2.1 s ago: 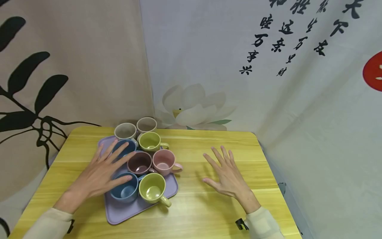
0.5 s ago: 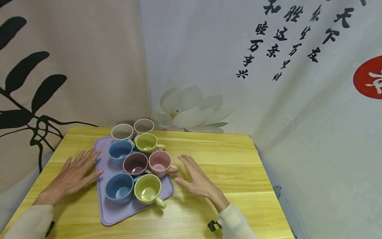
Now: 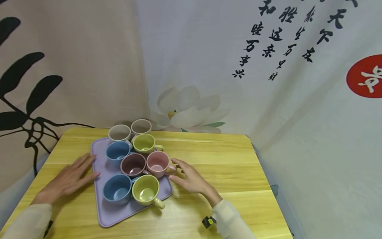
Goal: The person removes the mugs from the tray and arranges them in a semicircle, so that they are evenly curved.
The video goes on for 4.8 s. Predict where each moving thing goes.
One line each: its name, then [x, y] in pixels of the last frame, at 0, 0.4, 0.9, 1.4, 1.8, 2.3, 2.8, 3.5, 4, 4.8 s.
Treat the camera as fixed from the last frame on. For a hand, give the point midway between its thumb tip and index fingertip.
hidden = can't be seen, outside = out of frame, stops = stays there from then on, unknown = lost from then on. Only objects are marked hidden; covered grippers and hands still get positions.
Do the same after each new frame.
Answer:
pink mug: [158, 164] [158, 164] [154, 155] [159, 162] [167, 162] [174, 164] [187, 160] [211, 159] [226, 162] [252, 172]
left hand: [94, 164] [93, 160] [95, 154] unknown
right hand: [167, 167] [163, 166] [162, 162] [167, 169] [175, 169] [183, 172] [192, 173] [206, 175] [217, 175] [237, 179]

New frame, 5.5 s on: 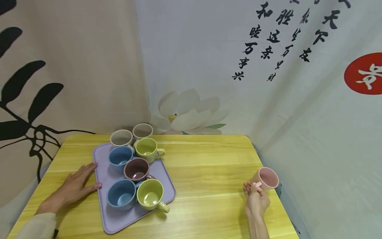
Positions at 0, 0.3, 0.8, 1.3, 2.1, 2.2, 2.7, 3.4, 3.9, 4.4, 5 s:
right hand: [247, 181] [247, 181] [247, 182] [251, 182] [197, 176] [191, 178] [168, 192] [160, 205] [159, 210] stops

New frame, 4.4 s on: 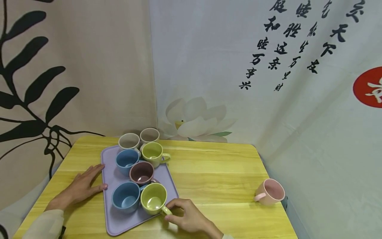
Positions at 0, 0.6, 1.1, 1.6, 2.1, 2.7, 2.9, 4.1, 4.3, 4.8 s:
yellow-green mug: [154, 199] [154, 199] [154, 198] [155, 198] [163, 193] [179, 179] [186, 174] [224, 164] [229, 164] [243, 165]
right hand: [162, 215] [163, 214] [164, 213] [165, 210] [173, 205] [185, 194] [189, 190] [215, 177] [220, 175] [230, 173]

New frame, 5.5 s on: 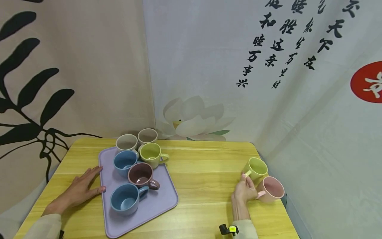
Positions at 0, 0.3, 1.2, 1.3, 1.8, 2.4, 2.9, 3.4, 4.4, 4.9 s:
right hand: [240, 173] [241, 173] [242, 174] [243, 174] [244, 175] [218, 168] [185, 175] [163, 182] [150, 185] [150, 186]

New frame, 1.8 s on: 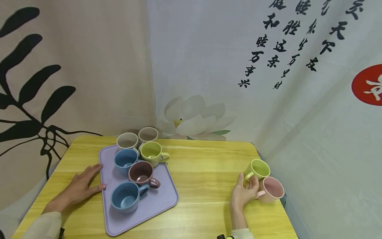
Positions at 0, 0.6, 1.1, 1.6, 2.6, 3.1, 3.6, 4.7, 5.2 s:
dark mauve mug: [141, 174] [141, 174] [141, 174] [141, 174] [141, 173] [141, 173] [145, 172] [181, 160] [199, 156]
right hand: [245, 175] [219, 168] [186, 174] [163, 181] [151, 184] [151, 185] [155, 184] [185, 175] [199, 171]

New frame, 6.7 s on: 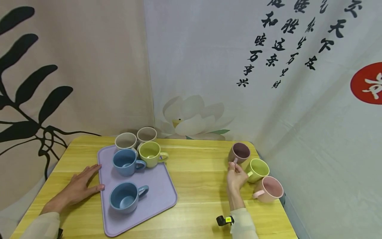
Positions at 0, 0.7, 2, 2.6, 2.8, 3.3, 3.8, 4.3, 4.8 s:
right hand: [228, 162] [229, 162] [229, 163] [229, 164] [225, 164] [189, 166] [153, 182] [141, 189] [141, 193]

